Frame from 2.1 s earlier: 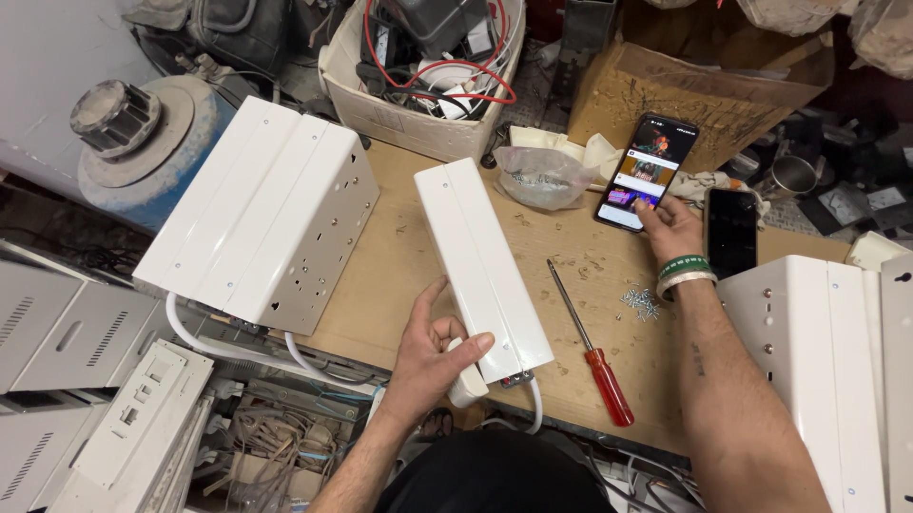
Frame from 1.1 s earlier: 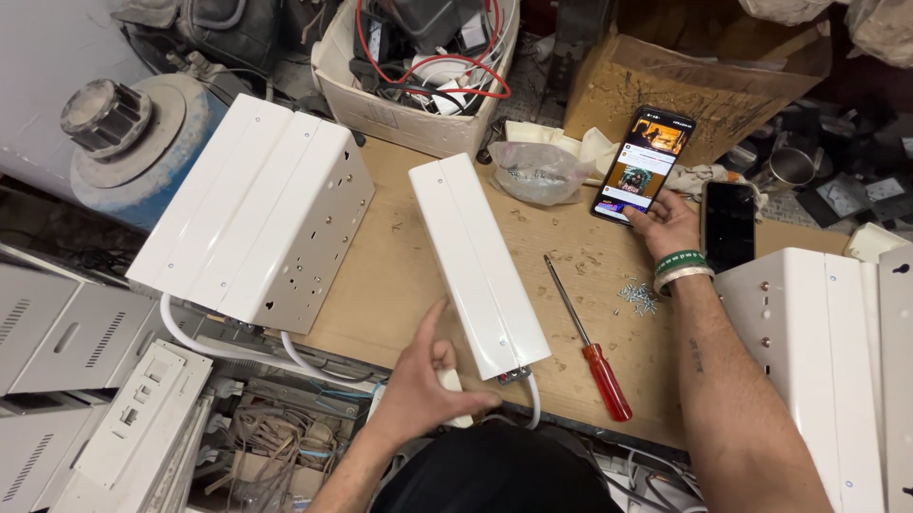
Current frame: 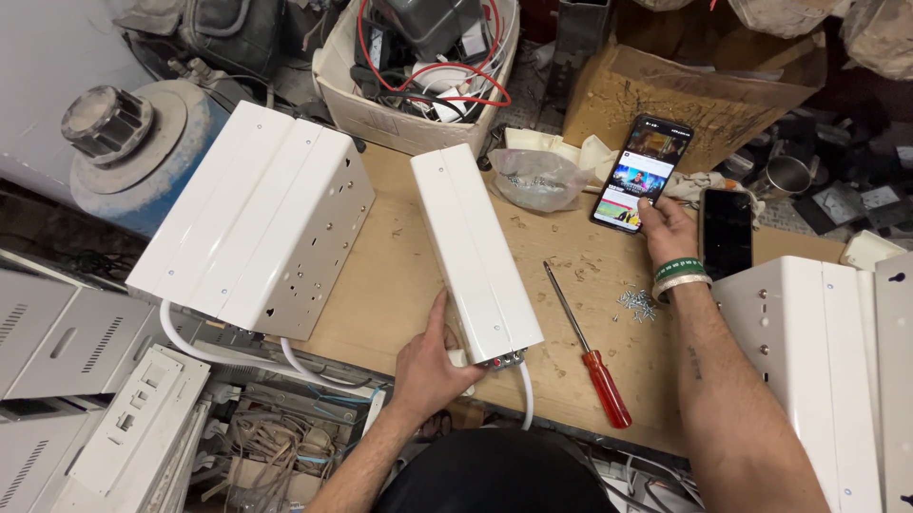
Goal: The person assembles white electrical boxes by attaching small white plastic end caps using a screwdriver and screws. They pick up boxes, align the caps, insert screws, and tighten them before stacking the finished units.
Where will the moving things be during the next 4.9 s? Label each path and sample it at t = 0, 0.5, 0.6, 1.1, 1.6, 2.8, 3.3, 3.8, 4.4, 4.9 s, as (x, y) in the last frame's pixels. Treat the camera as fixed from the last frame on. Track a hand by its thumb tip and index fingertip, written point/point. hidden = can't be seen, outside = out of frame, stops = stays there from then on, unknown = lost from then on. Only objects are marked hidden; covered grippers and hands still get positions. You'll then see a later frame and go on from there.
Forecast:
red-handled screwdriver: (589, 355) (589, 355) (589, 355) (589, 355) (589, 355) (589, 355) (589, 355) (589, 355) (584, 363) outside
white plastic end cap: (458, 362) (457, 361) (457, 362) (456, 362) (457, 363) (397, 495) (386, 496) (444, 492) (480, 510) (518, 495)
left hand: (485, 369)/(437, 289) (486, 367)/(441, 291) (486, 368)/(442, 291) (488, 366)/(441, 294) (485, 367)/(441, 292) (426, 446)/(432, 453) (413, 444)/(420, 448) (479, 448)/(493, 426) (506, 451)/(513, 446) (531, 433)/(543, 430)
right hand: (640, 201)/(638, 197) (643, 204)/(643, 199) (643, 203)/(644, 198) (631, 212)/(639, 198) (629, 211)/(638, 197) (637, 281)/(640, 276) (622, 292)/(626, 282) (544, 428)/(543, 415) (583, 392)/(604, 377) outside

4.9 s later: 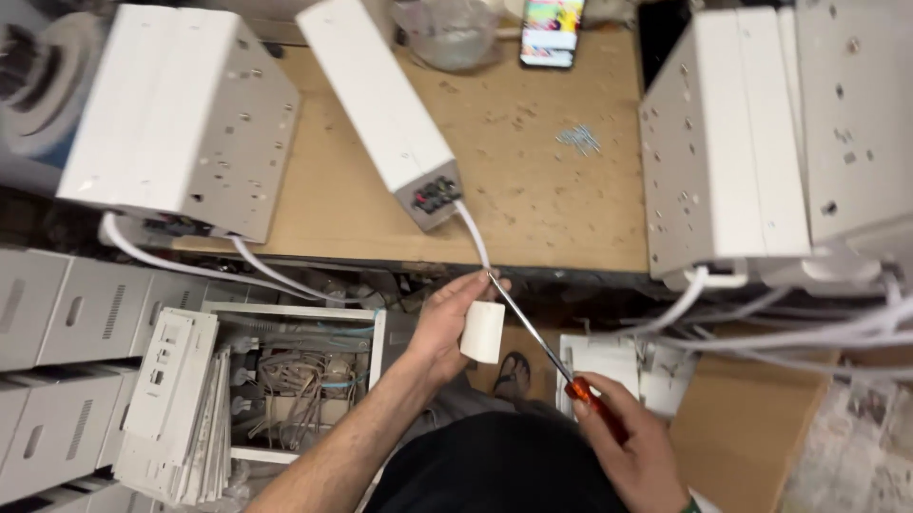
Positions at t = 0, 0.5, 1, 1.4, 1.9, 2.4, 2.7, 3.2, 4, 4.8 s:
red-handled screwdriver: (569, 378) (598, 390) (602, 380) (618, 377) (613, 373) (616, 378) (613, 376) (606, 384) (587, 371) (533, 287)
white plastic end cap: (482, 332) (510, 324) (516, 323) (518, 352) (493, 320) (495, 295) (493, 298) (477, 274) (498, 269) (446, 200)
small silver screw: (488, 271) (532, 270) (526, 266) (560, 249) (547, 245) (548, 248) (541, 250) (527, 260) hidden hidden
left hand: (482, 275)/(496, 273) (523, 266)/(536, 270) (519, 263)/(531, 266) (517, 318)/(528, 304) (494, 332)/(502, 315) (490, 313)/(493, 298) (481, 292)/(495, 282) (466, 270)/(482, 265) (490, 275)/(494, 269) (445, 195)/(455, 206)
right hand: (581, 405)/(584, 377) (609, 424)/(602, 398) (610, 406)/(603, 384) (631, 390)/(608, 387) (630, 394)/(609, 385) (628, 394)/(613, 386) (626, 400)/(611, 388) (617, 406)/(609, 391) (589, 398)/(601, 368) (544, 311)/(537, 293)

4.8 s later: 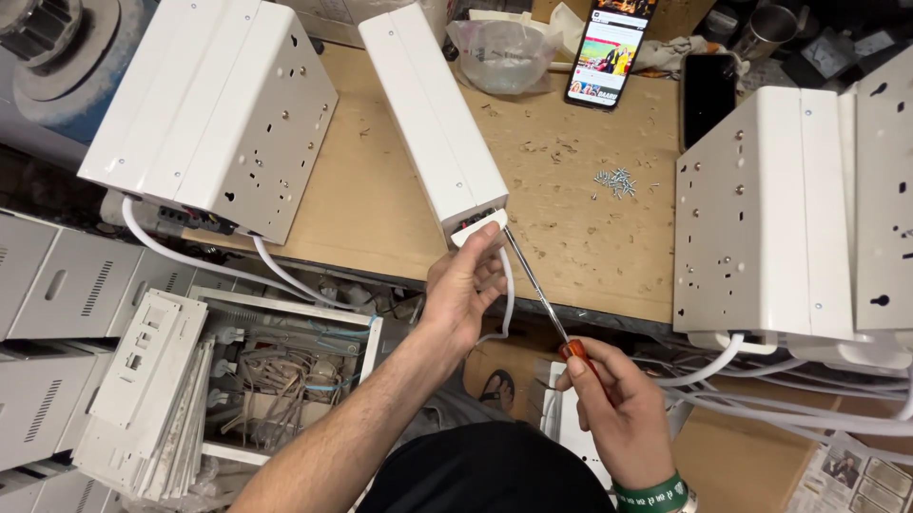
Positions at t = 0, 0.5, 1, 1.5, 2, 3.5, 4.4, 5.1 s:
narrow white electrical box with cable: (434, 121) (434, 121) (434, 121) (454, 146) (450, 154) (436, 141) stops
red-handled screwdriver: (568, 341) (568, 337) (569, 343) (564, 353) (581, 350) (627, 441) (643, 465) (656, 467)
left hand: (490, 232)/(492, 240) (488, 229)/(493, 240) (455, 202)/(425, 209) (468, 43)/(423, 19) (458, 59)/(417, 27) (646, 204)/(647, 194) (645, 141)/(650, 133) (654, 178)/(656, 173)
right hand: (575, 366)/(568, 344) (567, 361)/(582, 345) (572, 367)/(576, 360) (579, 363)/(565, 380) (588, 370)/(578, 374) (630, 456)/(628, 453) (642, 474)/(647, 472) (654, 479)/(659, 476)

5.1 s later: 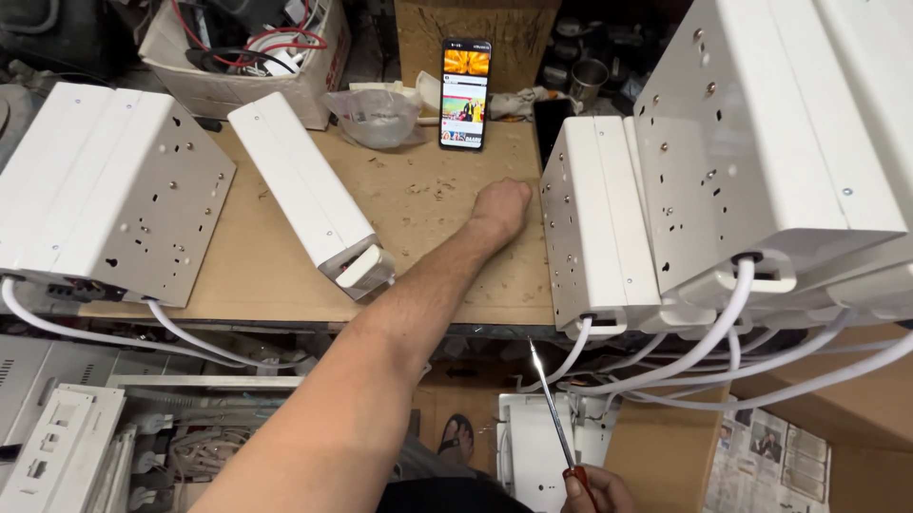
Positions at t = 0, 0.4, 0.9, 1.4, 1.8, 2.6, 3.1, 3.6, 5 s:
red-handled screwdriver: (572, 466) (548, 442) (456, 432) (429, 462) (436, 459) (452, 415) (449, 398) (435, 381) (417, 378)
small silver screw: hidden hidden hidden (331, 353) (348, 346) (389, 304) (377, 294) hidden (362, 290)
left hand: (516, 202)/(518, 198) (459, 302)/(475, 306) (330, 373)/(341, 363) (313, 349)/(334, 343) (328, 343)/(348, 346) (342, 292)/(372, 292) (342, 276)/(374, 281) (350, 280)/(374, 285) (251, 230)/(237, 226)
right hand: (571, 478)/(577, 475) (545, 454)/(545, 451) (458, 448)/(456, 439) (428, 490)/(438, 459) (432, 492)/(445, 461) (449, 438)/(459, 420) (447, 418)/(459, 396) (431, 400)/(446, 372) (418, 395)/(431, 390)

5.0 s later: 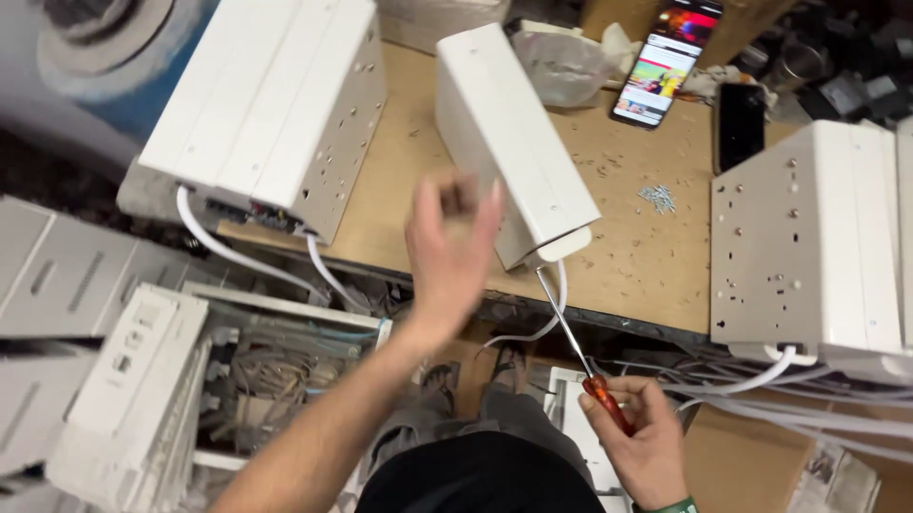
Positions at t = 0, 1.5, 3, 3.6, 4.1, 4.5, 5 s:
narrow white electrical box with cable: (514, 143) (513, 170) (514, 176) stops
red-handled screwdriver: (591, 376) (626, 387) (632, 380) (609, 390) stops
left hand: (504, 196)/(475, 184) (538, 92)/(512, 32) (529, 97)/(505, 43) stops
right hand: (596, 396)/(602, 391) (643, 391)/(632, 401) (637, 397)/(637, 388) (631, 389)/(614, 411) (622, 400)/(612, 399) (624, 394)/(609, 400) (628, 393)/(611, 406)

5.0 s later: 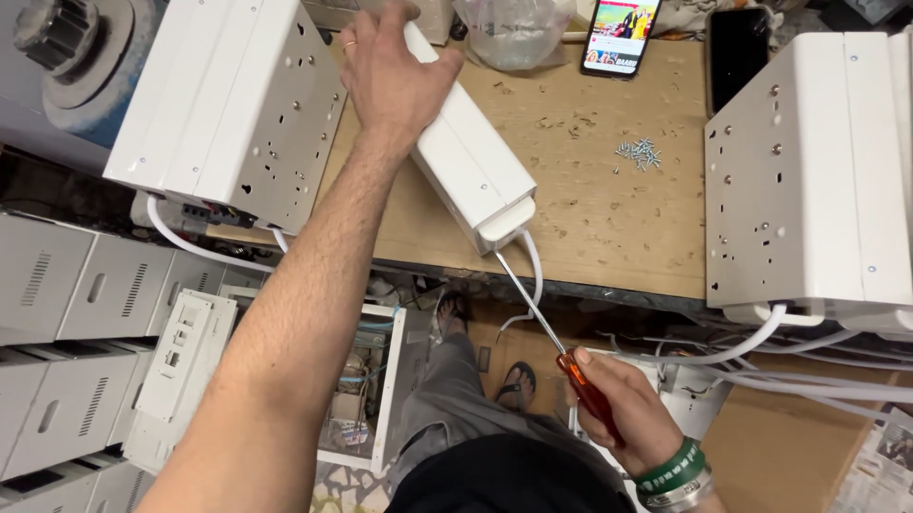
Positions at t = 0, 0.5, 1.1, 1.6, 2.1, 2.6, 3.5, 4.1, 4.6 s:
narrow white electrical box with cable: (461, 150) (454, 153) (463, 152) (463, 149) (465, 146) (466, 148) (468, 148) (461, 146) (425, 120)
red-handled screwdriver: (564, 352) (554, 351) (563, 353) (563, 351) (576, 344) (627, 339) (645, 324) (630, 330) (618, 334)
left hand: (450, 61)/(409, 12) (441, 62)/(401, 17) (451, 60)/(415, 15) (449, 61)/(411, 15) (453, 53)/(414, 10) (456, 55)/(414, 11) (455, 59)/(413, 13) (451, 63)/(411, 17) (617, 227)/(603, 196)
right hand: (585, 359)/(571, 373) (563, 367)/(562, 365) (579, 356)/(568, 373) (573, 360)/(564, 370) (589, 362)/(576, 359) (641, 373)/(637, 355) (648, 340)/(662, 322) (626, 349)/(644, 325) (630, 341)/(624, 333)

